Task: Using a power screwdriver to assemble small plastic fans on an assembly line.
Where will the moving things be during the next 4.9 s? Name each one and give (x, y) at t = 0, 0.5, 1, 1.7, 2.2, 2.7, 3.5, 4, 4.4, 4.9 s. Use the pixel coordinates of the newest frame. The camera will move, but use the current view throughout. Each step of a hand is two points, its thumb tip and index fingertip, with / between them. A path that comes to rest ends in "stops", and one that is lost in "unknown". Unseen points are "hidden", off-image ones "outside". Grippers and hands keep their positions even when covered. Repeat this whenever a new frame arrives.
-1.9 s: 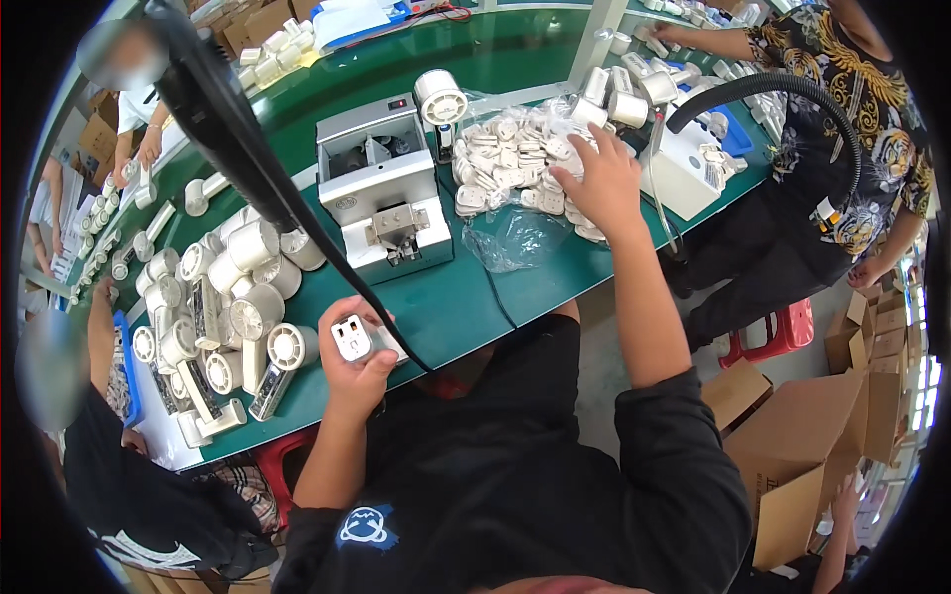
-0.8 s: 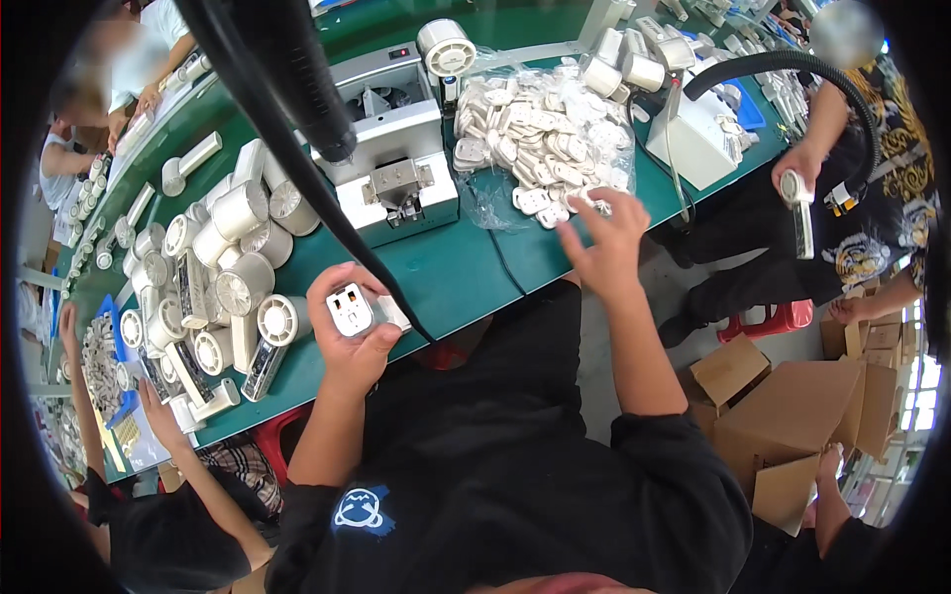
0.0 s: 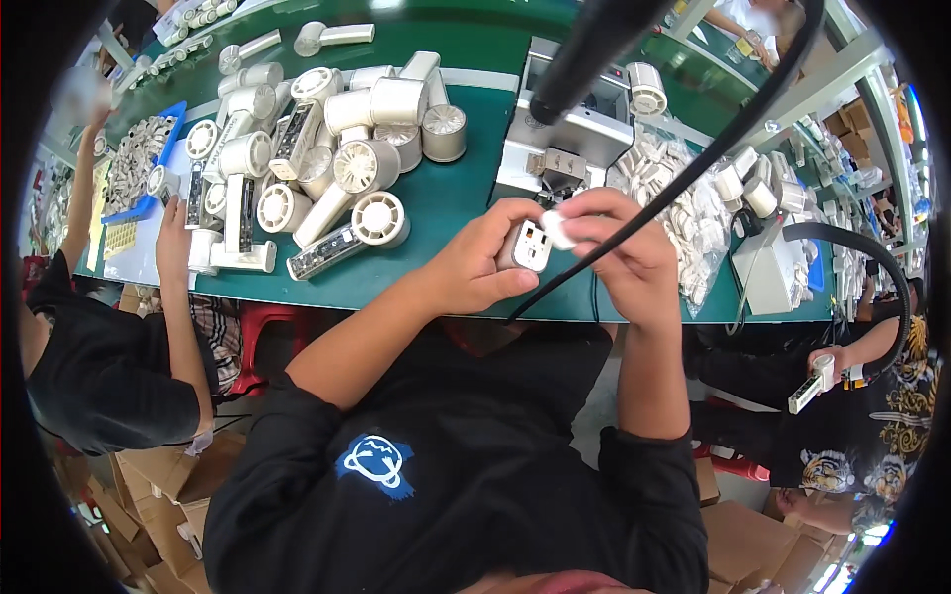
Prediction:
black power screwdriver: (591, 48) (591, 48) (675, 90) (736, 163) (709, 155) (665, 115) (654, 103) (669, 119) (688, 159) (694, 172)
white handheld fan: (522, 247) (519, 253) (496, 229) (524, 239) (527, 241) (504, 232) (491, 227) (486, 227) (516, 234) (530, 243)
white plastic end cap: (557, 229) (529, 250) (500, 225) (533, 236) (536, 238) (509, 228) (492, 223) (489, 223) (524, 231) (539, 240)
left hand: (536, 277)/(538, 209) (541, 285)/(543, 221) (517, 261)/(509, 197) (550, 275)/(539, 207) (554, 285)/(542, 203) (523, 273)/(513, 199) (500, 274)/(501, 195) (502, 273)/(500, 197) (543, 283)/(527, 204) (557, 290)/(542, 211)
right hand: (577, 246)/(576, 222) (575, 269)/(576, 228) (633, 74)/(634, 51) (813, 161)/(735, 55) (738, 174)/(652, 54) (605, 106)/(615, 85) (609, 85)/(613, 72) (638, 103)/(632, 75) (752, 154)/(644, 41) (774, 169)/(680, 53)

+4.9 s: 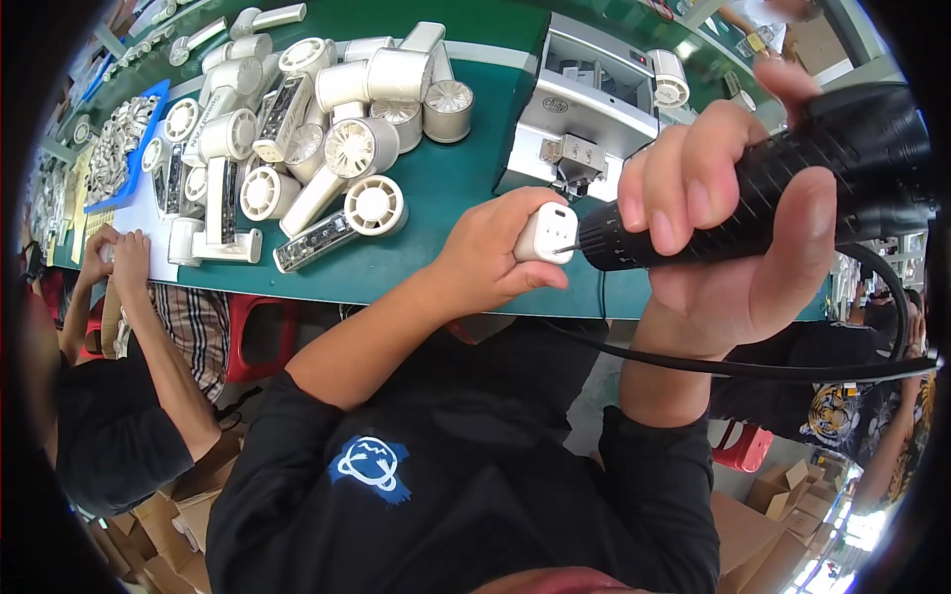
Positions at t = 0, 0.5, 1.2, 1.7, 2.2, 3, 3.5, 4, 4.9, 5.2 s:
black power screwdriver: (758, 186) (777, 192) (593, 21) stops
white handheld fan: hidden (739, 98) (739, 98) (739, 98) (739, 98) (722, 80) (709, 79) (676, 267) (555, 243) (545, 242)
left hand: (573, 289)/(559, 202) (572, 291)/(561, 202) outside outside unknown
right hand: (850, 204)/(760, 55) (882, 278)/(790, 54) (664, 234)/(689, 204) (637, 249)/(671, 227) (665, 267)/(683, 256) (694, 76)/(706, 60) (723, 75)/(726, 80) (717, 306)/(714, 278) (594, 225)/(598, 211) (597, 186)/(624, 151)

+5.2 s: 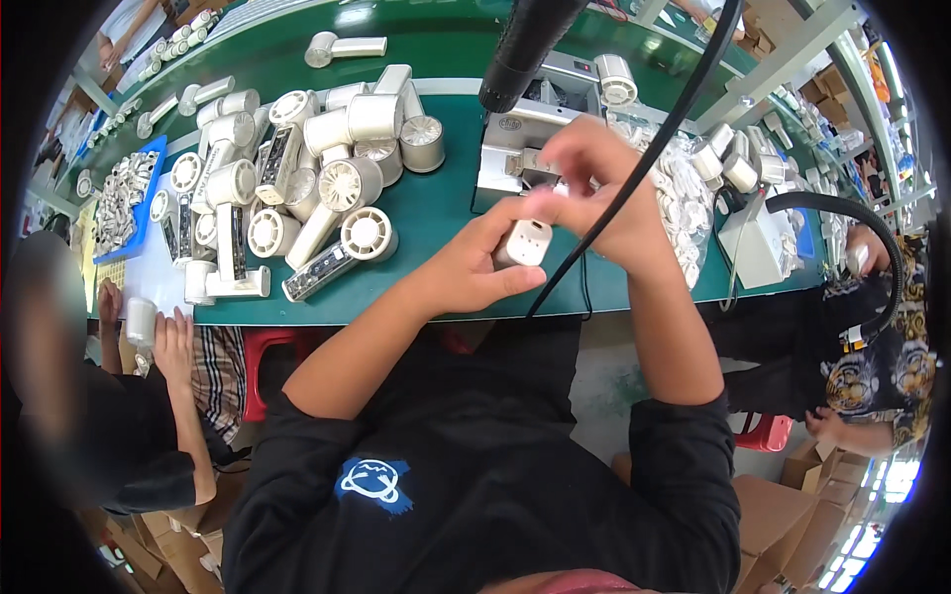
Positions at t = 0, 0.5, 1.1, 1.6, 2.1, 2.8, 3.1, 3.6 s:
black power screwdriver: (528, 45) (633, 81) (717, 143) (713, 129) (617, 97) (637, 90) (619, 102) (684, 123)
white handheld fan: (519, 245) (485, 223) (510, 226) (515, 229) (480, 220) (481, 218) (475, 219) (490, 219)
white plastic end cap: (529, 242) (484, 208) (520, 223) (525, 225) (476, 207) (482, 207) (477, 212) (498, 213)
left hand: (543, 280)/(549, 215) (493, 237)/(493, 183) (526, 252)/(528, 199) (536, 260)/(528, 190) (492, 249)/(476, 178) (495, 240)/(482, 175) (494, 248)/(479, 182) (518, 247)/(500, 186)
right hand: (547, 186)/(566, 150) (594, 48)/(599, 39) (767, 100)/(701, 39) (718, 98)/(666, 40) (576, 79)/(581, 69) (611, 42)/(615, 38) (586, 72)/(590, 64) (736, 24)/outside

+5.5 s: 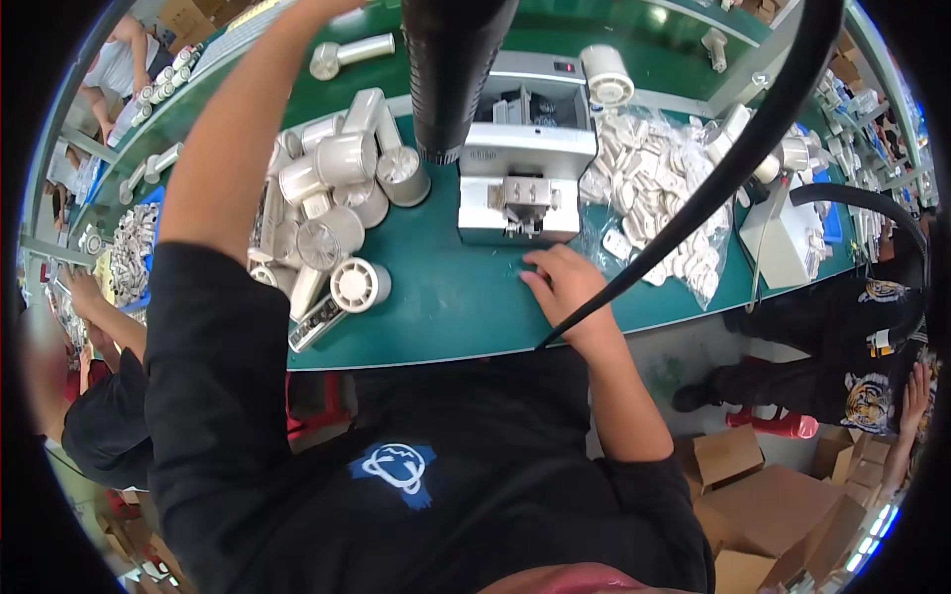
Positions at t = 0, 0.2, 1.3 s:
left hand: (385, 4)/outside (99, 109)/(128, 41) (487, 334)/(495, 325)
right hand: (536, 271)/(537, 259) (514, 265)/(517, 259) (618, 207)/(615, 206)

